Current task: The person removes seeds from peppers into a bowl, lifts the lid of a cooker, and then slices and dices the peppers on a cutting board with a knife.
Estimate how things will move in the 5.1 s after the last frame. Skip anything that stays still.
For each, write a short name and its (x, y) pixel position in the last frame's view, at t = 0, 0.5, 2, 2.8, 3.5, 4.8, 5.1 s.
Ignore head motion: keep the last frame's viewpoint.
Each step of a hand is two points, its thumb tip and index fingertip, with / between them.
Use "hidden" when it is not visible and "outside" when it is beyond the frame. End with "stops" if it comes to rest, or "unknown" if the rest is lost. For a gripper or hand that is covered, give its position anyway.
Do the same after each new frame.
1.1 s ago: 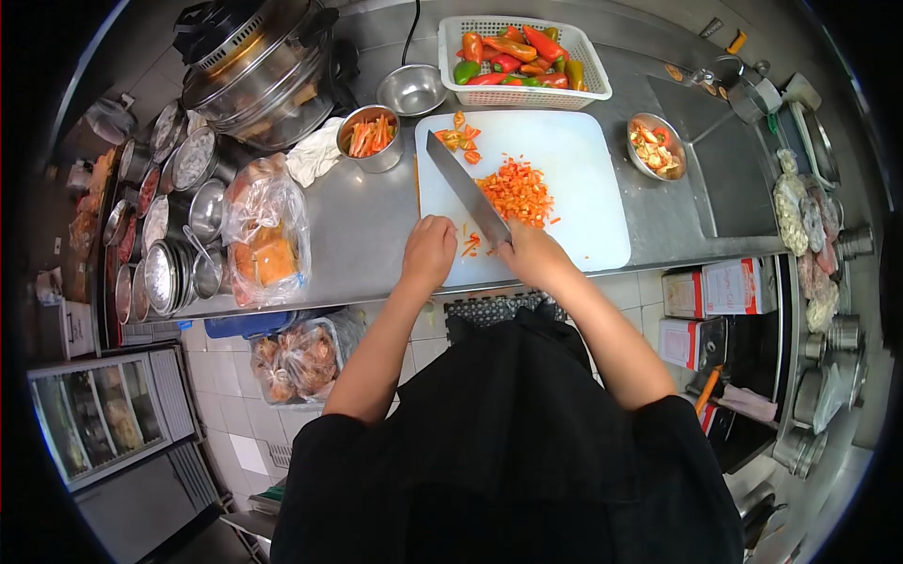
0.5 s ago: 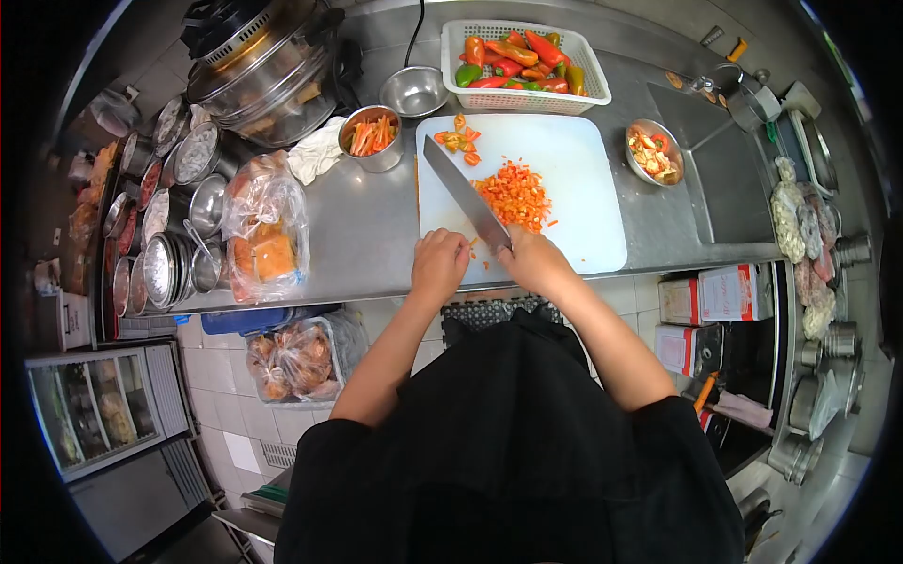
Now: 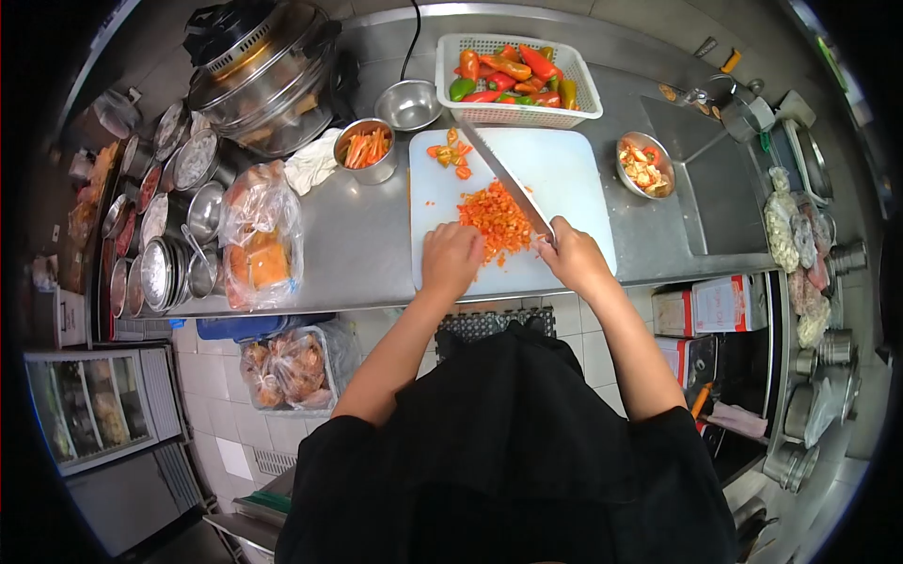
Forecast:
steel cleaver knife: (511, 183) (493, 232) (605, 237) (552, 272) (490, 145) (545, 182) (522, 199)
pile of diced red pepper: (495, 220) (511, 206) (501, 217) (485, 207) (475, 228) stops
handful of diced red pepper: hidden hidden hidden (514, 219) (407, 96) (415, 106) (415, 106)
left hand: (477, 239)/(474, 236) (553, 206)/(530, 169) (558, 245)/(538, 195) (526, 210)/(515, 194) (422, 85)/(409, 82) (441, 186)/(431, 173) (431, 167)/(427, 159)
right hand: (536, 241)/(547, 228) (556, 265)/(557, 252) (622, 263)/(619, 270) (570, 291)/(574, 293) (518, 170)/(523, 178) (591, 216)/(594, 208) (573, 225)/(575, 218)

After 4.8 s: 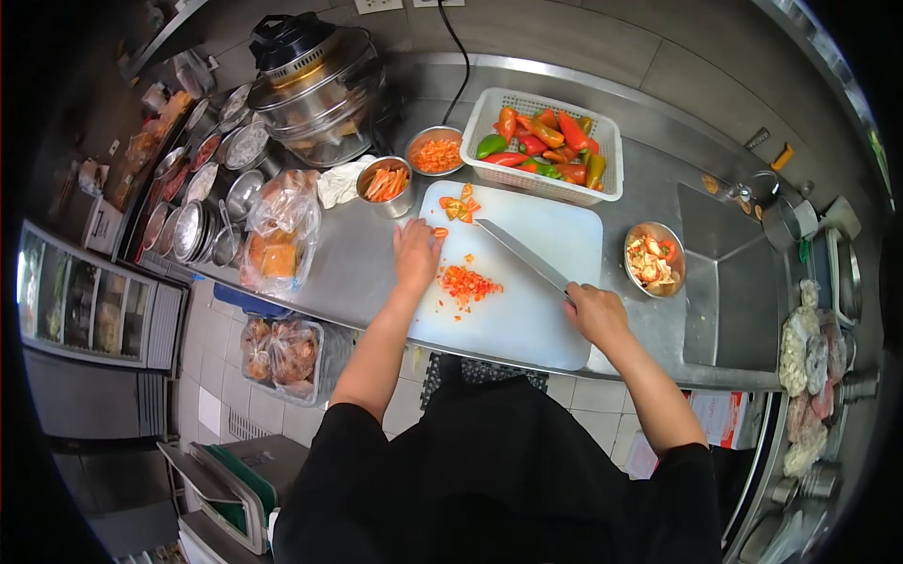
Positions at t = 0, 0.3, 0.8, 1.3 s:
steel cleaver knife: (531, 258) (505, 269) (514, 291) (571, 311)
left hand: (437, 238)/(432, 224) (434, 217)/(433, 209) (464, 279)/(456, 253) (463, 311)/(423, 275)
right hand: (568, 302)/(573, 294) (547, 306)/(552, 300) (550, 335)/(556, 331) (583, 350)/(585, 355)

